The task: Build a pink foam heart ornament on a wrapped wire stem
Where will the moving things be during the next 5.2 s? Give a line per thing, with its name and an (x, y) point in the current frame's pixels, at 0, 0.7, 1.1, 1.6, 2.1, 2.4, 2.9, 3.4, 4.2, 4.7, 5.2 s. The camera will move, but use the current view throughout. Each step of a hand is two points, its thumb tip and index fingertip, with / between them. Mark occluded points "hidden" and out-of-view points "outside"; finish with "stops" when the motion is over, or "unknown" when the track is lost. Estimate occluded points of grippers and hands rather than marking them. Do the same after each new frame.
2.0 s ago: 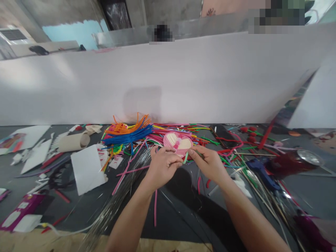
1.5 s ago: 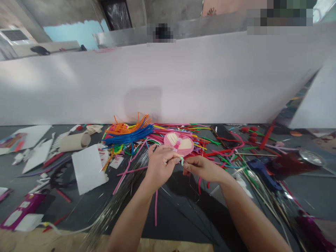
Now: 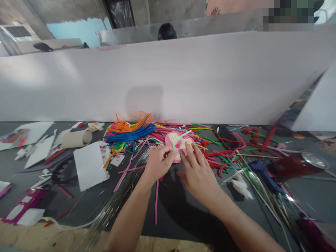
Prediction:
wire stem wrapped with mint green pipe cleaner: (175, 146) (175, 162) (176, 158) (183, 159) (182, 157) (180, 159) (180, 159) (176, 150) (179, 155) (182, 157) (181, 159)
left hand: (174, 152)/(174, 161) (179, 159)/(175, 169) (177, 159)/(177, 164) (178, 161)/(183, 163) (182, 160)/(183, 162) (180, 157)/(179, 162) (179, 156)/(180, 161) (173, 150)/(176, 154) (177, 153)/(178, 157) (180, 156)/(182, 161) (179, 153)/(180, 159)
right hand: (181, 169)/(179, 152) (183, 163)/(179, 164) (185, 167)/(182, 167) (192, 157)/(189, 157) (190, 155)/(188, 159) (186, 164)/(185, 169) (184, 164)/(181, 167) (179, 168)/(177, 153) (188, 160)/(183, 160) (186, 160)/(185, 166) (180, 168)/(180, 174)

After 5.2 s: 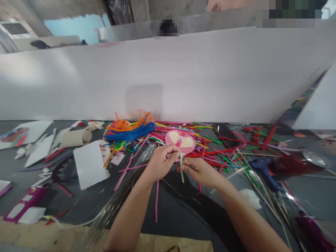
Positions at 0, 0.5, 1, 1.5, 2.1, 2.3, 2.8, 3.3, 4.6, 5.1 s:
wire stem wrapped with mint green pipe cleaner: (181, 158) (176, 149) (181, 155) (177, 153) (179, 156) (179, 156) (177, 154) (179, 156) (182, 158) (178, 158)
left hand: (179, 152)/(180, 158) (175, 149)/(176, 152) (182, 155)/(183, 154) (176, 148)/(177, 152) (180, 154)/(180, 159) (178, 155)/(180, 158) (174, 153)/(178, 155) (175, 153)/(179, 152) (178, 154)/(180, 160) (174, 152)/(176, 156)
right hand: (180, 166)/(180, 173) (191, 153)/(186, 149) (187, 160)/(180, 156) (184, 162)/(179, 157) (182, 161)/(181, 162) (183, 162)/(181, 163) (184, 163)/(183, 164) (187, 165)/(182, 164) (184, 164)/(182, 169) (179, 168)/(177, 172)

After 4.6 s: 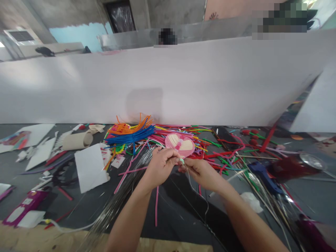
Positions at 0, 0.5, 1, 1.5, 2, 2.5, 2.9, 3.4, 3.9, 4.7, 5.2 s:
wire stem wrapped with mint green pipe cleaner: (181, 160) (178, 160) (171, 153) (176, 154) (175, 153) (175, 152) (178, 157) (181, 162) (179, 161) (175, 157) (167, 155)
left hand: (178, 156)/(180, 162) (173, 155)/(176, 158) (167, 151)/(170, 153) (172, 152)/(175, 154) (173, 153)/(176, 155) (177, 153)/(179, 157) (175, 155)/(176, 158) (178, 162)/(182, 167) (177, 158)/(178, 163) (172, 154)/(174, 157) (163, 153)/(166, 156)
right hand: (184, 166)/(181, 171) (179, 170)/(177, 175) (207, 166)/(195, 160) (183, 164)/(177, 160) (184, 164)/(181, 165) (183, 163)/(179, 163) (186, 162)/(183, 163) (190, 160)/(186, 163) (177, 170)/(176, 179) (189, 168)/(181, 166) (191, 178)/(178, 178)

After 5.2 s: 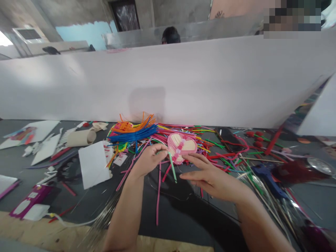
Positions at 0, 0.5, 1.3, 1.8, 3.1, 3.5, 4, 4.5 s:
wire stem wrapped with mint green pipe cleaner: (170, 154) (176, 154) (178, 156) (180, 166) (182, 164) (182, 159) (189, 145) (190, 144)
left hand: (166, 152)/(169, 155) (172, 150)/(174, 154) (175, 155)/(177, 158) (177, 164)/(179, 170) (180, 159)/(182, 164) (182, 154)/(182, 154) (193, 153)/(191, 154) (194, 149)/(189, 158)
right hand: (194, 178)/(181, 178) (182, 163)/(179, 162) (188, 161)/(185, 161) (190, 165)/(185, 166) (186, 166)/(184, 170) (185, 164)/(183, 169) (196, 161)/(191, 162) (197, 161)/(191, 160)

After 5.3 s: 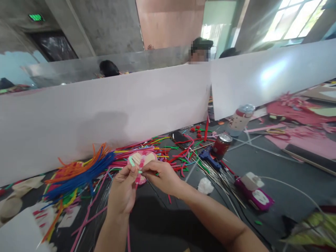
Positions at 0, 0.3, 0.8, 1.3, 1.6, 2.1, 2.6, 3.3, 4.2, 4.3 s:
wire stem wrapped with mint green pipe cleaner: (133, 163) (132, 164) (132, 161) (139, 157) (154, 140) (161, 135) (160, 137) (144, 151) stops
left hand: (139, 167)/(138, 170) (138, 166)/(137, 170) (138, 165)/(138, 165) (146, 169)/(145, 162) (138, 170)/(137, 166) (166, 193)/(167, 188) (167, 197)/(167, 199) (112, 174)/(104, 169) (130, 176)/(124, 172) (111, 176)/(106, 172)
right hand: (143, 174)/(140, 176) (142, 177)/(140, 179) (145, 175)/(140, 175) (150, 164)/(149, 167) (157, 153)/(159, 154) (163, 148)/(165, 149) (161, 149)/(164, 150) (148, 160)/(152, 162) (148, 163)/(150, 165) (149, 163)/(152, 165)

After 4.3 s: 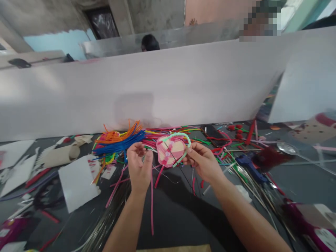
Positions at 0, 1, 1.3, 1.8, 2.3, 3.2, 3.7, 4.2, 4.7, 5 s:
wire stem wrapped with mint green pipe cleaner: (184, 136) (159, 154) stops
left hand: (149, 150)/(144, 145) (168, 159)/(166, 160) stops
right hand: (188, 149)/(188, 151) (170, 175)/(163, 175) (170, 173)/(165, 177) (168, 174)/(163, 174) (168, 174)/(163, 174) (169, 175)/(165, 176) (176, 166)/(173, 165) (177, 154)/(180, 157) (166, 182)/(170, 185) (172, 167)/(171, 170)

